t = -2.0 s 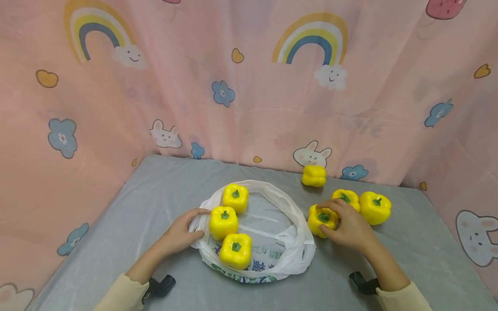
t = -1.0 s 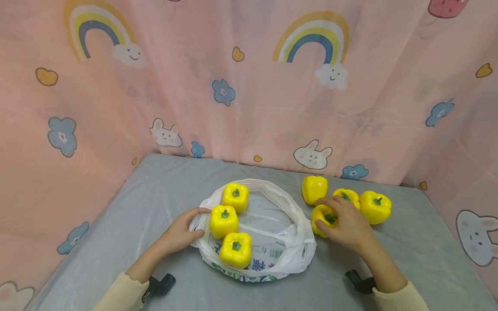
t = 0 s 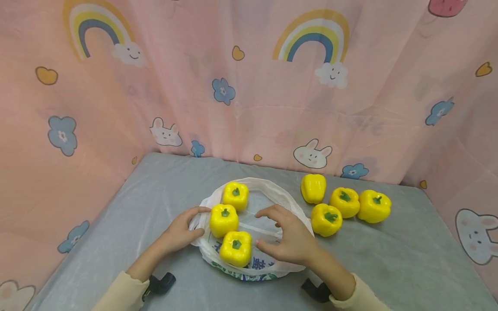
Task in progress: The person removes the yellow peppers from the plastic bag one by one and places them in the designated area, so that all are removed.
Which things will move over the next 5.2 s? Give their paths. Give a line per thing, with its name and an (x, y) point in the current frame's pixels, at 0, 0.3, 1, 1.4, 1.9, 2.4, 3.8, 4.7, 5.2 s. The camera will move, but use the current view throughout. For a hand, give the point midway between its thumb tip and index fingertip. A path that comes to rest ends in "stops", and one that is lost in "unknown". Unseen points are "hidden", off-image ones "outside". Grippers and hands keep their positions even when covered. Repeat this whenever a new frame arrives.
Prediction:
yellow bell pepper: (236, 249) (236, 249) (235, 248) (237, 248) (243, 244) (257, 236) (342, 213) (365, 220) (361, 223)
right hand: (262, 229) (250, 239) (241, 246) (241, 245) (247, 241) (262, 231) (347, 207) (368, 214) (365, 217)

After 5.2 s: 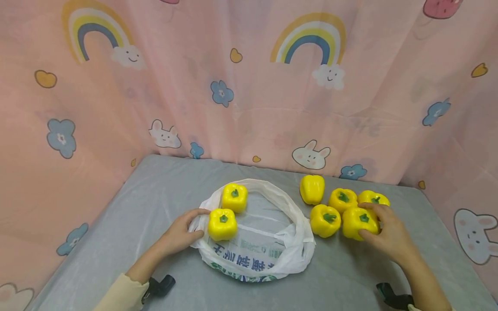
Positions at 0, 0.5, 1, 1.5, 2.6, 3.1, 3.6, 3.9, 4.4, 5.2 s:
right hand: (364, 217) (360, 219) (359, 220) (360, 220) (322, 194) (294, 186) (261, 185) (247, 186) (240, 190) (236, 192)

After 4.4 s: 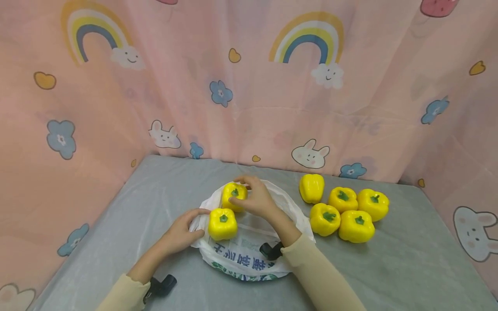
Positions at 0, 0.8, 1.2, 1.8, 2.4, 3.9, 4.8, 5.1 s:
yellow bell pepper: (233, 197) (233, 196) (237, 196) (252, 196) (277, 197) (373, 202) (394, 223) (390, 227)
right hand: (239, 190) (236, 192) (239, 191) (253, 191) (279, 190) (375, 194) (392, 213) (388, 217)

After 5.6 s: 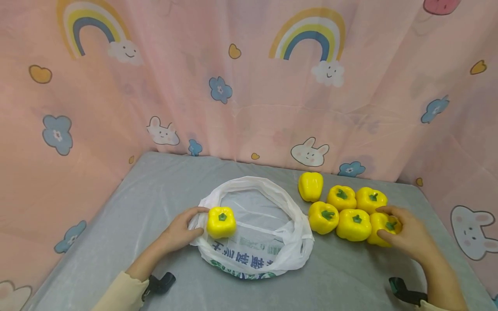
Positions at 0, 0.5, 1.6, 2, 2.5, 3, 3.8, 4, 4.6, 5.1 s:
right hand: (381, 219) (382, 220) (364, 203) (334, 195) (297, 193) (266, 193) (232, 208) (228, 212) (223, 217) (220, 221)

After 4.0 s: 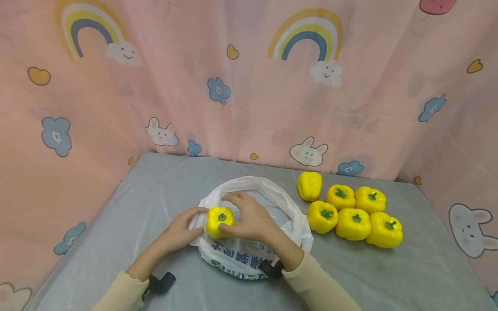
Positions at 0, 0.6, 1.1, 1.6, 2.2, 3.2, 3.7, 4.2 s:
yellow bell pepper: (220, 222) (220, 222) (218, 222) (222, 221) (241, 215) (304, 217) (330, 235) (328, 243)
right hand: (228, 212) (223, 217) (219, 221) (225, 219) (242, 213) (303, 213) (327, 228) (326, 237)

